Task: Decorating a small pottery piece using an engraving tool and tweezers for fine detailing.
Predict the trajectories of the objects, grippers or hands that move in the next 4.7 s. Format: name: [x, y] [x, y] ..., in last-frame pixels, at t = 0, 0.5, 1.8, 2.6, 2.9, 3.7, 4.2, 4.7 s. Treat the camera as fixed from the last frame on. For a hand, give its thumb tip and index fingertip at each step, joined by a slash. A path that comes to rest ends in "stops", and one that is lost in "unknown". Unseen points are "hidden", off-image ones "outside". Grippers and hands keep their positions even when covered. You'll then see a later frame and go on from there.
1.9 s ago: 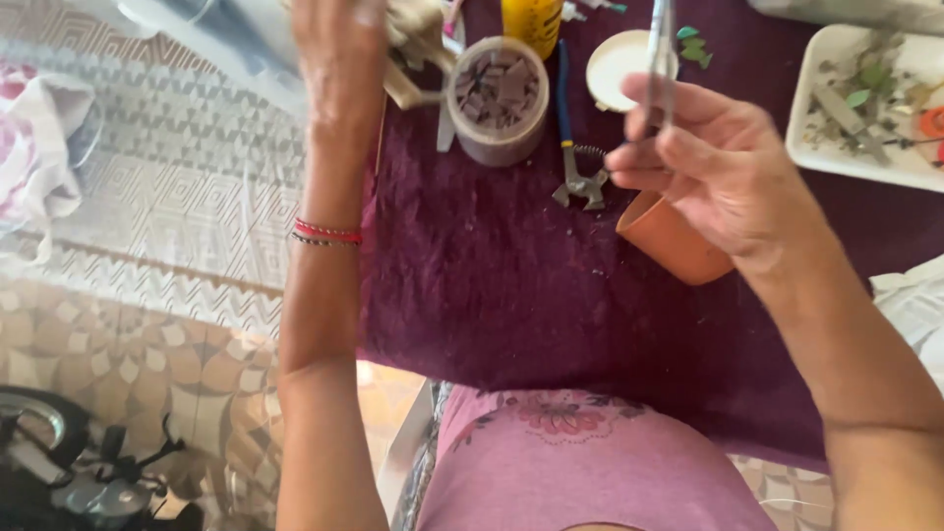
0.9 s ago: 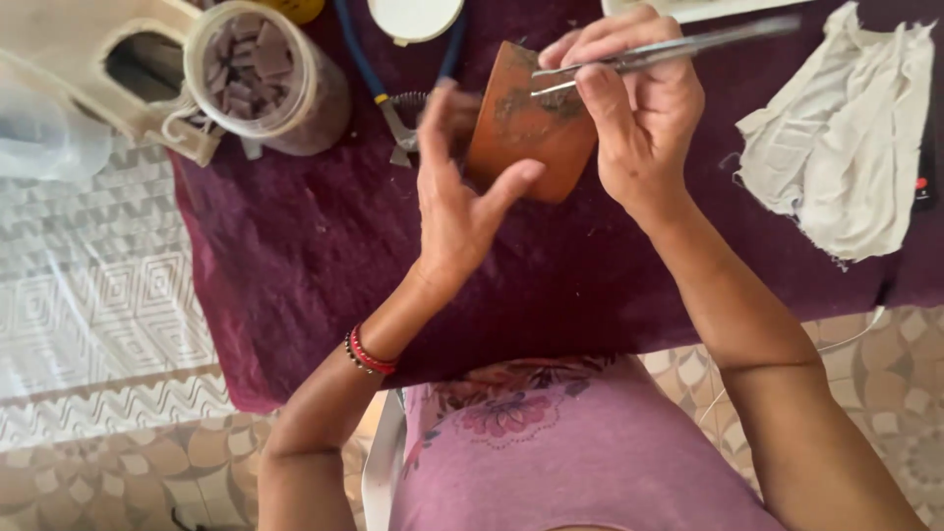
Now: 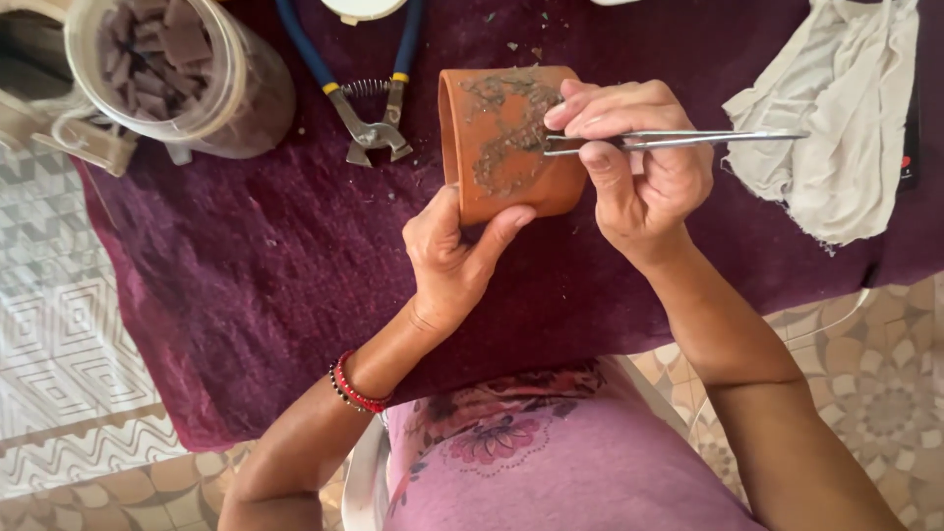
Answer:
long metal tweezers: [674, 139] [666, 153] [681, 154] [664, 136] [662, 137] [681, 114] [674, 109] [672, 86]
left hand: [522, 213]/[489, 212] [522, 214]/[492, 206] [524, 216]/[493, 196] [522, 212]/[492, 195] [522, 213]/[492, 199] [502, 203]/[481, 184] [487, 191]/[471, 186] [487, 190]/[471, 186]
right hand: [596, 146]/[586, 126] [571, 148]/[577, 134] [593, 161]/[594, 136] [566, 135]/[571, 130] [567, 135]/[571, 130] [596, 141]/[590, 112] [576, 149]/[567, 121] [565, 138]/[563, 119]

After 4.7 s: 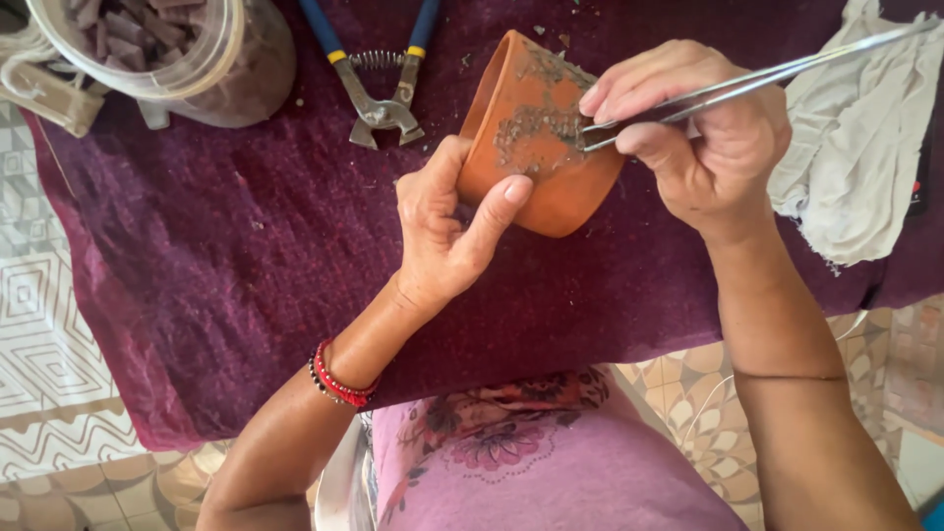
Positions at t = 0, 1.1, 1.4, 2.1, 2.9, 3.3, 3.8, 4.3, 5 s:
long metal tweezers: [760, 80] [756, 75] [734, 71] [769, 83] [757, 133] [766, 120] [778, 89] [762, 133] [795, 83]
right hand: [627, 130]/[618, 109] [623, 114]/[609, 117] [638, 102]/[624, 113] [653, 117]/[627, 112] [632, 132]/[630, 124] [641, 121]/[638, 121] [665, 121]/[640, 112] [641, 132]/[637, 125] [675, 108]/[650, 112]

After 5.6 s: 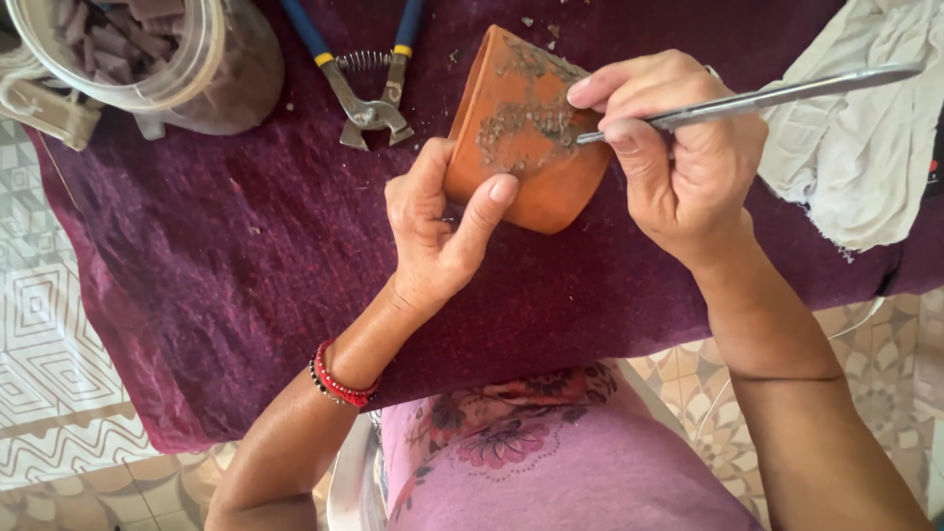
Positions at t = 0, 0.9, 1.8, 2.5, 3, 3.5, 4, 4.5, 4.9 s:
small terracotta pot: [529, 131] [532, 134] [543, 146] [525, 155] [513, 133] [517, 143] stops
long metal tweezers: [749, 102] [753, 83] [724, 106] [682, 128] [664, 89] [675, 88] [713, 107] [694, 110] [688, 112]
left hand: [504, 182]/[484, 172] [506, 183]/[484, 176] [523, 186]/[508, 180] [597, 225]/[617, 165] [613, 233]/[605, 182] [582, 243]/[612, 211] [580, 203]/[572, 155] [570, 224]/[588, 170] [577, 235]/[597, 180]
right hand: [622, 120]/[616, 118] [633, 111]/[621, 115] [670, 99]/[655, 127] [716, 116]/[673, 116] [705, 69]/[655, 87] [711, 64]/[644, 88] [717, 98]/[671, 113] [714, 92]/[666, 117] [708, 97]/[665, 123]

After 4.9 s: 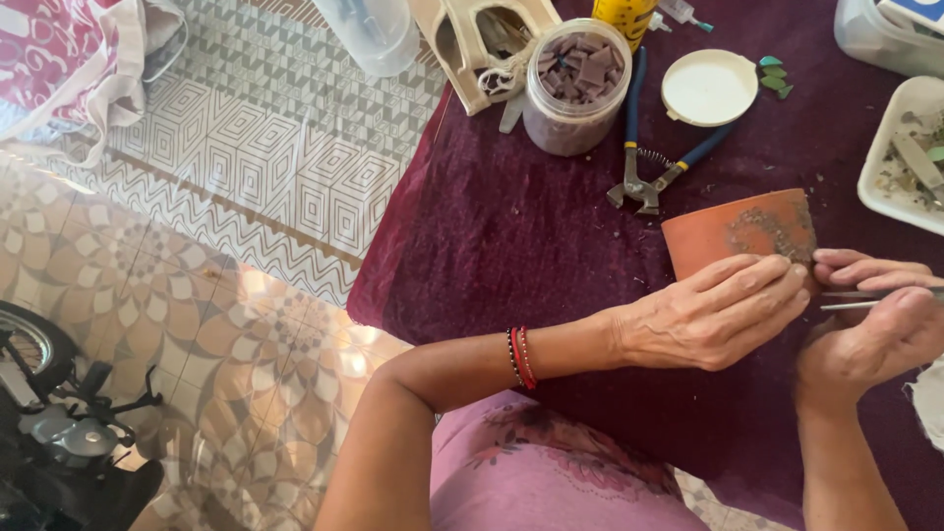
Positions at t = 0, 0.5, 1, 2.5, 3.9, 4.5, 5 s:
long metal tweezers: [889, 298] [878, 301] [877, 299] [871, 303] [867, 306] [882, 306] [892, 312]

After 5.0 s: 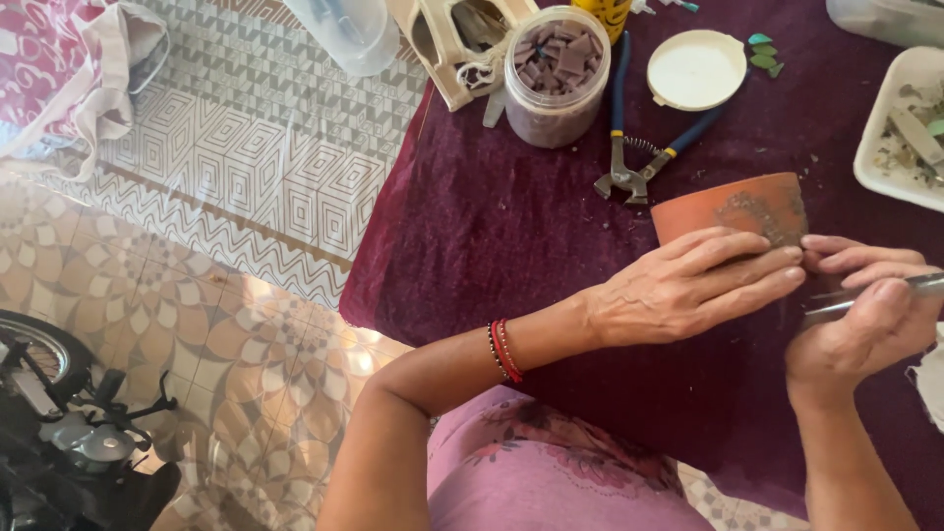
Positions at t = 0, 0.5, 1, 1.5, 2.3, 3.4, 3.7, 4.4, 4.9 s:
small terracotta pot: [732, 239] [718, 229] [735, 221] [733, 232] [735, 236] [709, 247] [709, 252] stops
long metal tweezers: [885, 295] [808, 323] [748, 350] [802, 358] [877, 307] [836, 290] [813, 304] [794, 320] [794, 321]
left hand: [747, 295]/[790, 273] [723, 314]/[758, 295] [709, 276]/[746, 239] [705, 282]/[733, 246] [728, 276]/[717, 240] [691, 292]/[709, 274] [700, 257]/[701, 232] [716, 233]/[695, 245] [685, 223]/[685, 236]
right hand: [892, 275]/[848, 288] [780, 314]/[782, 305] [717, 287]/[759, 330] [712, 297]/[787, 335] [758, 281]/[810, 302] [724, 288]/[807, 320] [708, 300]/[797, 333] [696, 307]/[779, 337] [696, 307]/[775, 336]

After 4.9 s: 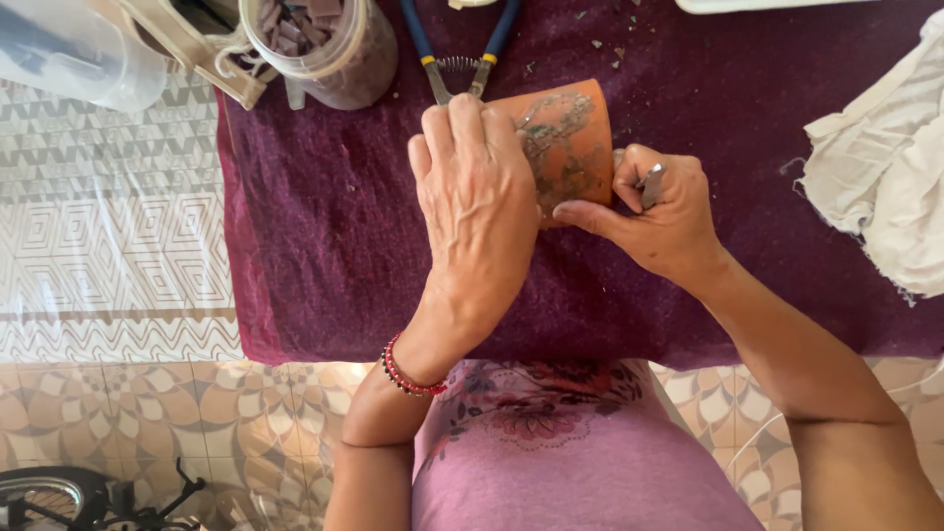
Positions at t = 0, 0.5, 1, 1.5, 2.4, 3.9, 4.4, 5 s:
left hand: [491, 133]/[498, 147] [501, 136]/[489, 147] [490, 129]/[510, 119] [500, 155]/[476, 157] [527, 125]/[514, 131] [493, 138]/[478, 135] unknown

